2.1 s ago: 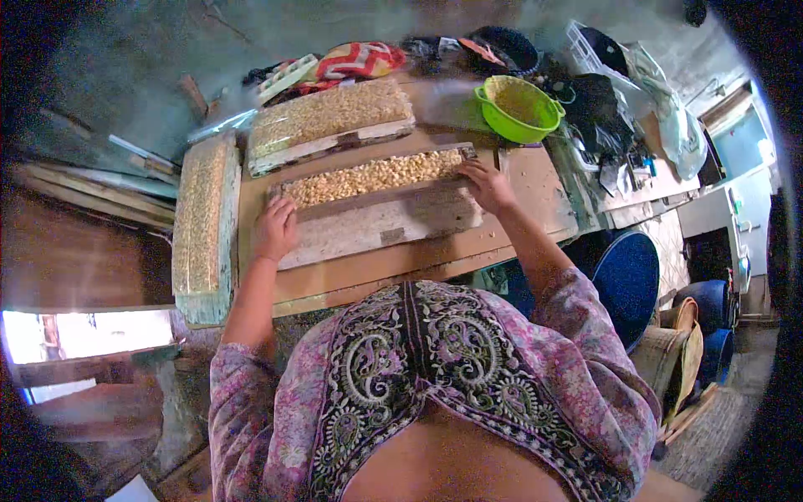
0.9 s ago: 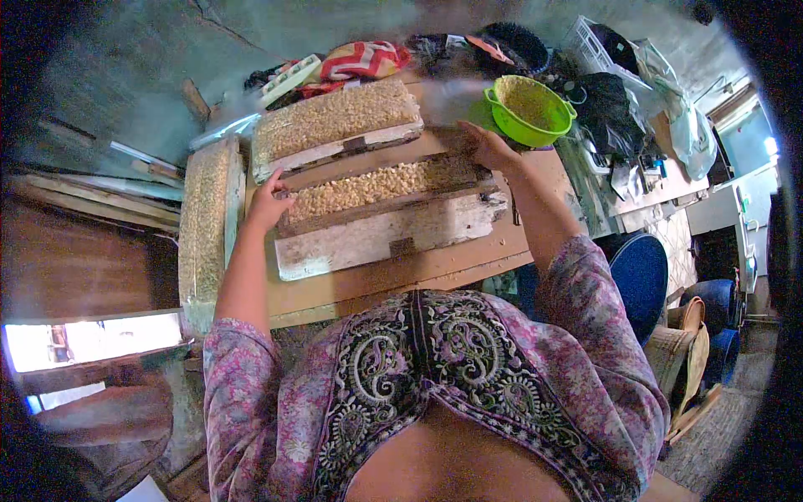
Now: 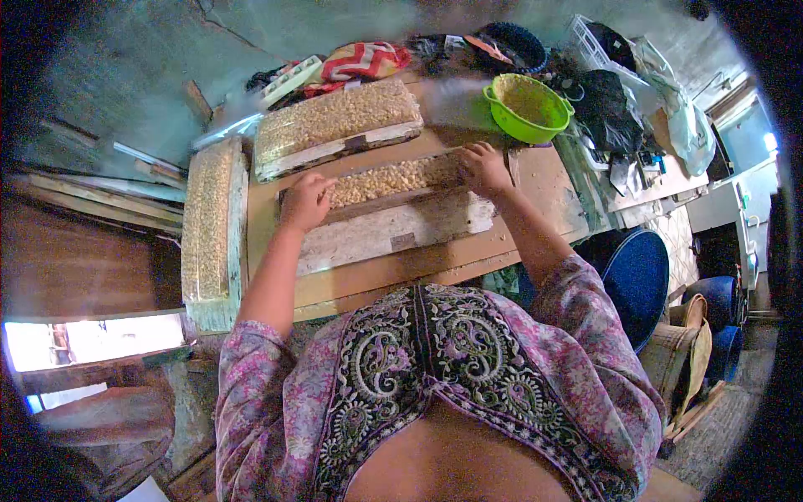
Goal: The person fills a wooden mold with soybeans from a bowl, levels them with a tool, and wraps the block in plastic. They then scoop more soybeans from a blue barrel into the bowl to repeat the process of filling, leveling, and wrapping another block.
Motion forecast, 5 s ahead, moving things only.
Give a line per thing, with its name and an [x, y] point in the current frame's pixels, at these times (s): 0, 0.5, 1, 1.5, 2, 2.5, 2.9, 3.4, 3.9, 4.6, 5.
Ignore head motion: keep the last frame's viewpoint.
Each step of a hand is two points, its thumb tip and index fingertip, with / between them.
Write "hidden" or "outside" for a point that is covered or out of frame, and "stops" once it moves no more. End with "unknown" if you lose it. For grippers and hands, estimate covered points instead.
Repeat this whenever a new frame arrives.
left hand: [325, 191]/[333, 177] [321, 189]/[333, 179] [308, 195]/[315, 189] [362, 187]/[362, 165] [387, 187]/[390, 160] [387, 187]/[388, 160] [384, 187]/[383, 160] [354, 210]/[357, 171] [335, 225]/[329, 185] [310, 240]/[296, 220] [304, 233]/[287, 215]
right hand: [465, 163]/[463, 150] [466, 166]/[463, 158] [467, 165]/[464, 159] [471, 164]/[468, 160] [566, 195]/[567, 193] [581, 210]/[583, 211] [579, 200]/[579, 201] [399, 167]/[400, 164] [379, 174]/[382, 170] [333, 190]/[334, 184] [318, 187]/[321, 182]

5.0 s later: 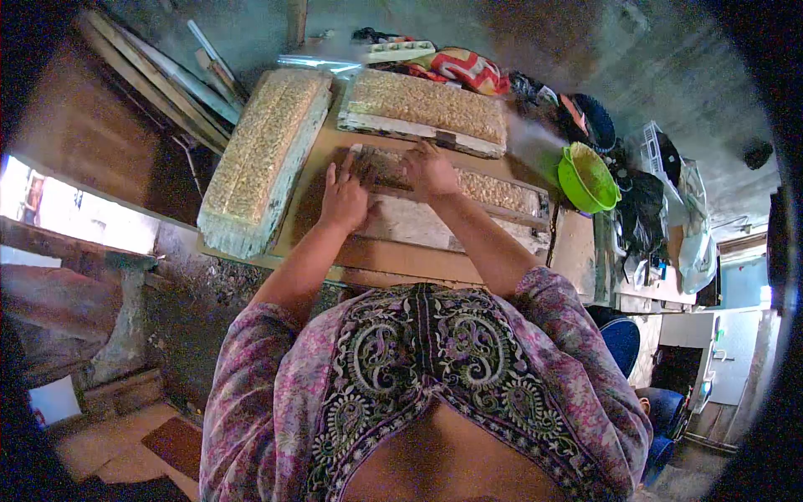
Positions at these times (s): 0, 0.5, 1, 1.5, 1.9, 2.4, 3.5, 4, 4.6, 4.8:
left hand: [371, 196]/[361, 171] [377, 196]/[373, 160] [376, 197]/[371, 158] [469, 199]/[477, 165] [489, 213]/[507, 182] [472, 206]/[486, 169] stops
right hand: [407, 160]/[410, 156] [392, 162]/[398, 158] [386, 155]/[388, 154] [562, 195]/[562, 196] [545, 204]/[546, 203] [533, 199]/[533, 197] [601, 278]/[600, 278] stops

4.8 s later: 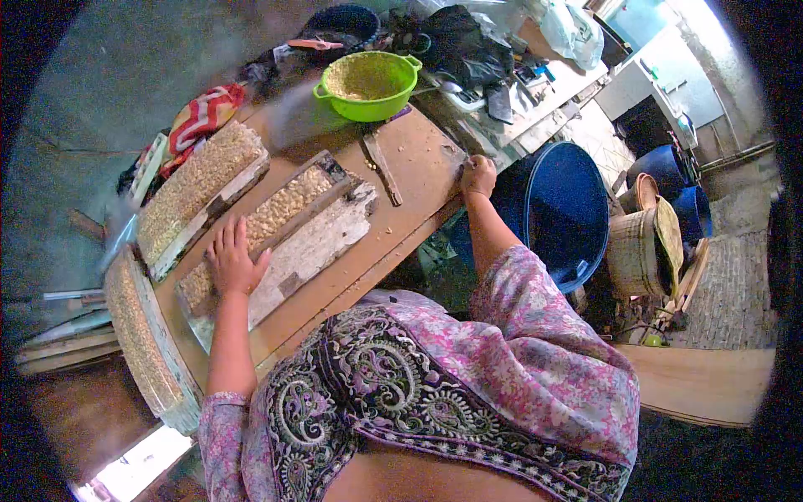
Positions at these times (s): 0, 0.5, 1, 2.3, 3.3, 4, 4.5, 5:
rectangular wooden mold frame: [270, 226] [270, 226] [256, 232] [270, 275] [275, 269] stops
clear plastic sheet: hidden hidden hidden hidden [290, 116] [255, 93] [218, 45] [260, 88]
left hand: [264, 247]/[240, 214] [204, 267]/[178, 253] [173, 291]/[167, 292] [203, 326]/[191, 326] [205, 338]/[187, 337] [216, 364]/[194, 363] [191, 286]/[164, 272] [237, 157]/[238, 135]
right hand: [467, 158]/[471, 157] [354, 153]/[363, 141] [323, 156]/[336, 151] [343, 206]/[353, 188] [296, 114]/[295, 114] [262, 64]/[263, 64] outside outside

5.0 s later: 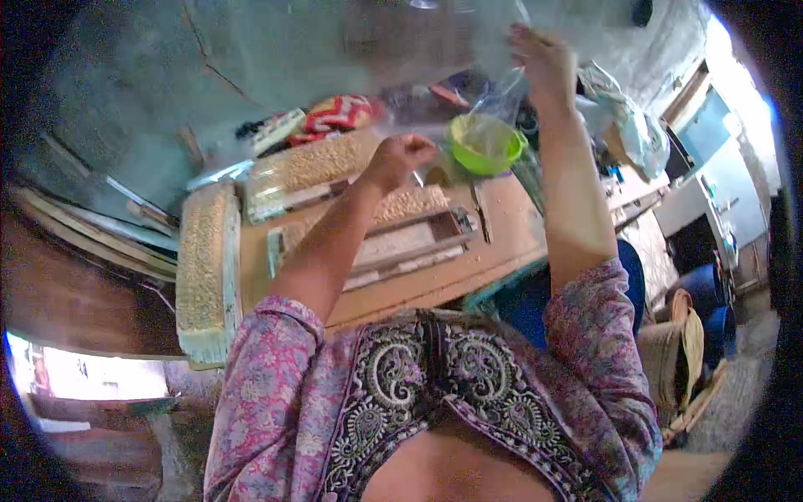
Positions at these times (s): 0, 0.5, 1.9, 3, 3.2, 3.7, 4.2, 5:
rectangular wooden mold frame: [389, 248] [389, 248] [389, 248] [389, 248] [389, 248] [389, 248] [389, 248] [372, 254]
clear plastic sheet: [470, 107] [383, 222] [365, 230] [374, 253] [366, 254] [369, 256] stops
left hand: [430, 141]/[424, 130] [333, 227]/[335, 228] [293, 274]/[296, 270] [273, 276]/[280, 269] [271, 275]/[275, 269] [271, 286]/[281, 260] [289, 298]/[292, 262] [309, 283]/[293, 269]
right hand: [514, 28]/[512, 32] [450, 192]/[453, 189] [416, 237]/[406, 204] [466, 236]/[452, 218] [473, 236]/[454, 218] [483, 229]/[462, 213] [468, 226]/[454, 222] [456, 220]/[457, 217]

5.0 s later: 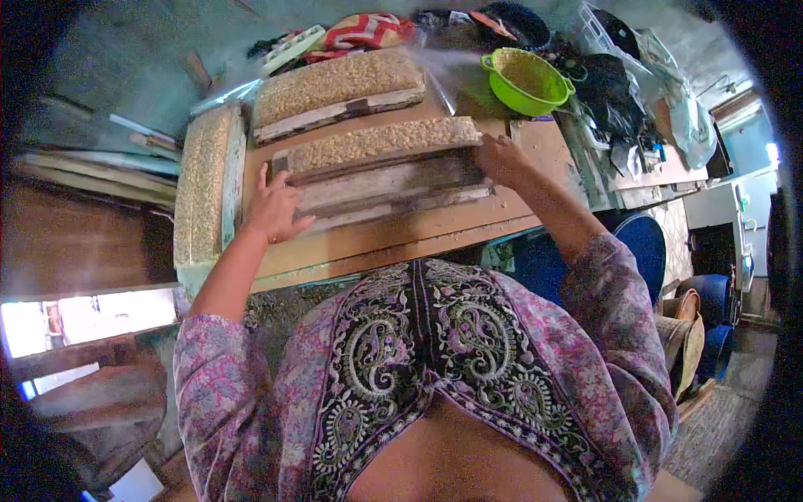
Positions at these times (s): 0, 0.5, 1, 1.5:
left hand: [311, 215]/[295, 198] [390, 197]/[378, 195] [467, 188]/[469, 168] [471, 189]/[467, 175]
right hand: [486, 160]/[488, 157] [500, 160]/[497, 156] [515, 160]/[523, 156] [527, 185]/[526, 173]

